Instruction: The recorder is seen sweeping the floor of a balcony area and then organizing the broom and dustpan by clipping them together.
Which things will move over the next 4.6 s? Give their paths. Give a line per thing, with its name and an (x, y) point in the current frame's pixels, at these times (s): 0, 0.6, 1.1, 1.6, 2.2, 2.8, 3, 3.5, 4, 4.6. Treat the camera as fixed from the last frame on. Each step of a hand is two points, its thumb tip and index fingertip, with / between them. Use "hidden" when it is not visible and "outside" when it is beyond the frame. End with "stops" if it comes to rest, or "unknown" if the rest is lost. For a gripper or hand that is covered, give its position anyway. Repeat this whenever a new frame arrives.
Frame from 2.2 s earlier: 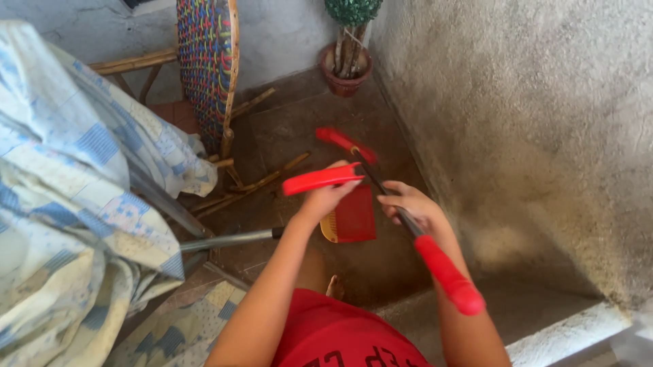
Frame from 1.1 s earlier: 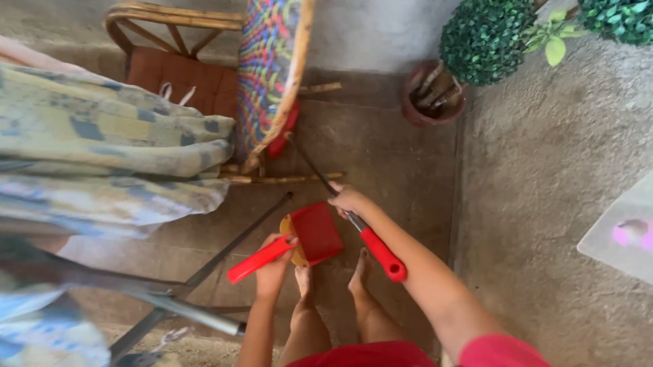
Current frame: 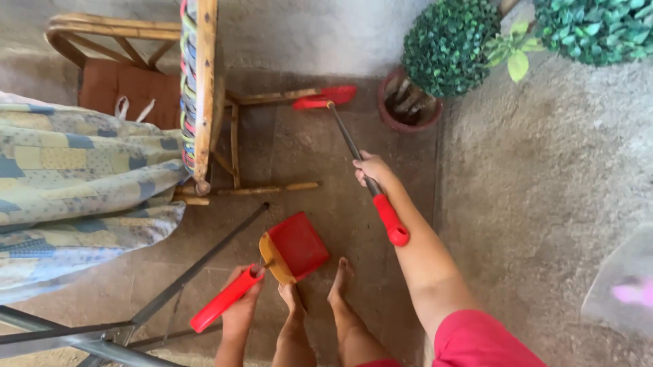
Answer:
red broom with metal pole: (353, 149) (433, 254) (425, 246) (416, 343) (413, 291) (440, 330) (440, 284) outside outside outside
red and yellow long-handled dustpan: (292, 249) (291, 257) (305, 264) (334, 280) (368, 282) (407, 247) (406, 232) (414, 248) (454, 267) (492, 292)
left hand: (259, 272)/(255, 270) (262, 266)/(259, 265) (274, 273)/(271, 269) (295, 278)/(292, 274) (333, 263)/(332, 258) (377, 221)/(377, 217) (378, 192)/(375, 184) (413, 197)/(415, 194) (458, 229)/(461, 230) (511, 250)/(511, 249)
right hand: (353, 164)/(356, 153) (444, 269)/(440, 276) (425, 256)/(428, 266) (412, 363)/(412, 351) (410, 304)/(405, 305) (431, 340)/(429, 346) (433, 295)/(430, 295) outside outside outside

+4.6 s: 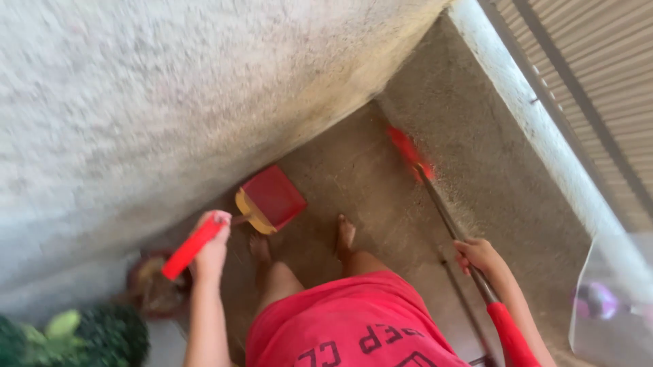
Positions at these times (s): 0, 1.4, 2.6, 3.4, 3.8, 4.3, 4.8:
red broom with metal pole: (453, 230) (379, 203) (349, 219) (360, 290) (288, 275) (347, 270) (293, 267)
red and yellow long-handled dustpan: (269, 201) (256, 193) (246, 191) (230, 212) (230, 215) (223, 221) (227, 224)
left hand: (226, 220)/(225, 218) (226, 203)/(225, 202) (211, 202)/(208, 202) (198, 207)/(197, 208) (201, 210)/(200, 212) (192, 217)/(190, 219) (194, 212)/(193, 210)
right hand: (455, 241)/(457, 253) (376, 221)/(375, 208) (338, 235)/(346, 239) (352, 294)/(352, 301) (283, 297)/(288, 292) (339, 276)/(340, 287) (297, 277)/(298, 285)

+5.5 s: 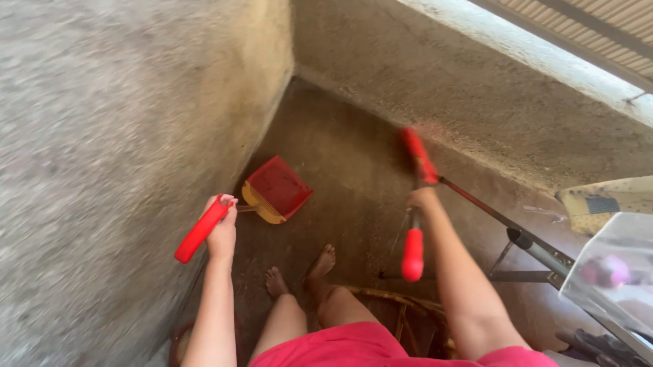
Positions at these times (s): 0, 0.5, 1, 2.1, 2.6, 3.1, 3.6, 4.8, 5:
red broom with metal pole: (417, 183) (425, 184) (402, 143) (331, 92) (366, 107) (359, 109) (345, 116) (301, 148) (264, 173)
red and yellow long-handled dustpan: (274, 191) (293, 142) (272, 129) (262, 110) (252, 117) (247, 126) (251, 149) (236, 246) (243, 268)
left hand: (234, 200)/(233, 198) (248, 150)/(247, 148) (239, 139)/(239, 138) (236, 137)/(234, 136) (234, 132)/(234, 132) (233, 143)/(232, 142) (231, 177)/(231, 175) (237, 286)/(234, 288) (256, 308)/(253, 310)
right hand: (404, 202)/(407, 203) (427, 197)/(427, 192) (383, 163)/(390, 166) (330, 106)/(335, 106) (379, 123)/(374, 118) (365, 104)/(372, 114) (346, 126)/(344, 126) (309, 143)/(312, 145) (274, 171)/(263, 167)

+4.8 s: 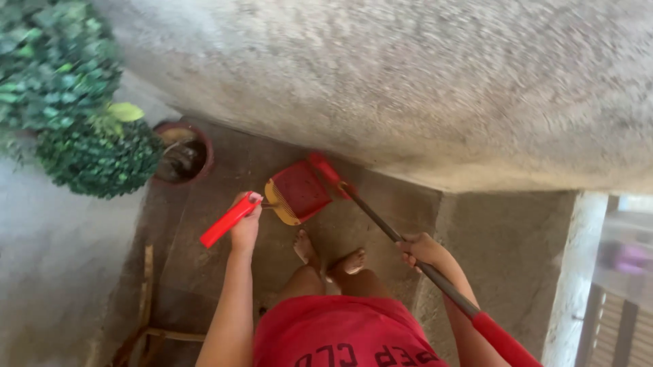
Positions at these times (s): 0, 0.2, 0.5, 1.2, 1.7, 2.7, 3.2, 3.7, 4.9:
red broom with metal pole: (393, 236) (369, 211) (302, 184) (321, 192) (385, 251) (397, 291) (326, 210) (328, 231) (302, 213)
red and yellow long-handled dustpan: (296, 193) (277, 202) (257, 227) (294, 307) (300, 335) (306, 366) outside (315, 349) outside
left hand: (259, 200)/(258, 197) (240, 220)/(239, 218) (229, 266)/(227, 265) outside outside outside outside outside outside
right hand: (400, 243)/(396, 245) (375, 222)/(373, 207) (307, 193)/(302, 177) (340, 198)/(345, 196) (391, 256)/(390, 248) (404, 288)/(401, 283) (336, 217)/(341, 214) (331, 220)/(332, 221) (312, 219)/(319, 209)

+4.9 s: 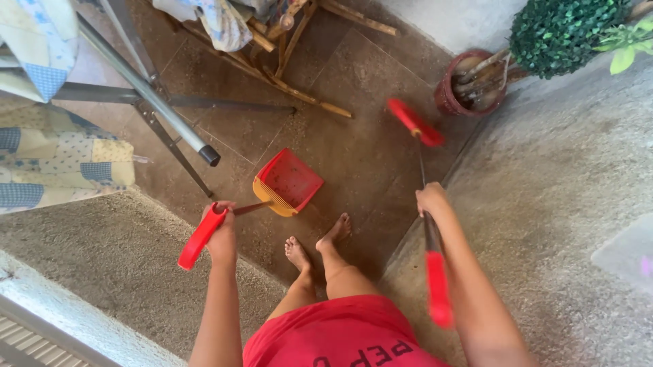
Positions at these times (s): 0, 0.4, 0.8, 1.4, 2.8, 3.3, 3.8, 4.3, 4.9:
red broom with metal pole: (423, 183) (365, 186) (369, 224) (398, 203) (281, 178) (279, 156) (281, 156) (311, 213) (240, 212)
red and yellow long-handled dustpan: (286, 183) (270, 191) (268, 196) (251, 209) (207, 232) (223, 249) (244, 278) (280, 313) (304, 347)
left hand: (230, 209)/(230, 206) (217, 220)/(216, 215) (216, 217)/(215, 213) (204, 236)/(205, 233) (183, 267)/(180, 264) (229, 305)/(225, 302) (269, 332)/(263, 333) (309, 362)/(305, 363) outside
right hand: (414, 192)/(420, 201) (358, 209)/(363, 204) (369, 234)/(370, 227) (381, 227)/(385, 227) (283, 184)/(292, 186) (296, 169)/(296, 160) (286, 154)/(286, 155) (330, 208)/(319, 200) (270, 210)/(262, 206)

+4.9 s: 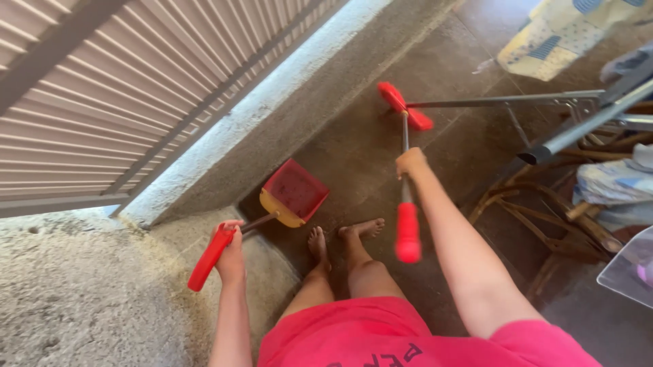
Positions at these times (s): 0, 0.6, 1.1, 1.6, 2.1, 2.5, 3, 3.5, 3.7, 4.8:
red broom with metal pole: (406, 149) (390, 215) (356, 200) (436, 227) (473, 200) (452, 230) (457, 228) (458, 263) (448, 279) (409, 320)
red and yellow long-handled dustpan: (292, 194) (280, 197) (277, 200) (309, 186) (374, 164) (390, 163) (411, 154) (420, 156) (428, 161) (424, 190)
left hand: (238, 229)/(238, 225) (226, 226)/(223, 222) (229, 230)/(229, 225) (264, 206)/(265, 201) (328, 173)/(330, 169) (340, 163)/(343, 157) (369, 148)/(374, 144) (383, 131)/(389, 125) (390, 128)/(397, 124) (336, 127)/(337, 121)
right hand: (400, 178)/(405, 171) (391, 226)/(391, 215) (355, 213)/(361, 211) (439, 233)/(437, 229) (460, 202)/(459, 203) (460, 235)/(453, 230) (445, 234)/(447, 238) (456, 268)/(447, 264) (449, 283)/(442, 283) (416, 322)/(408, 327)

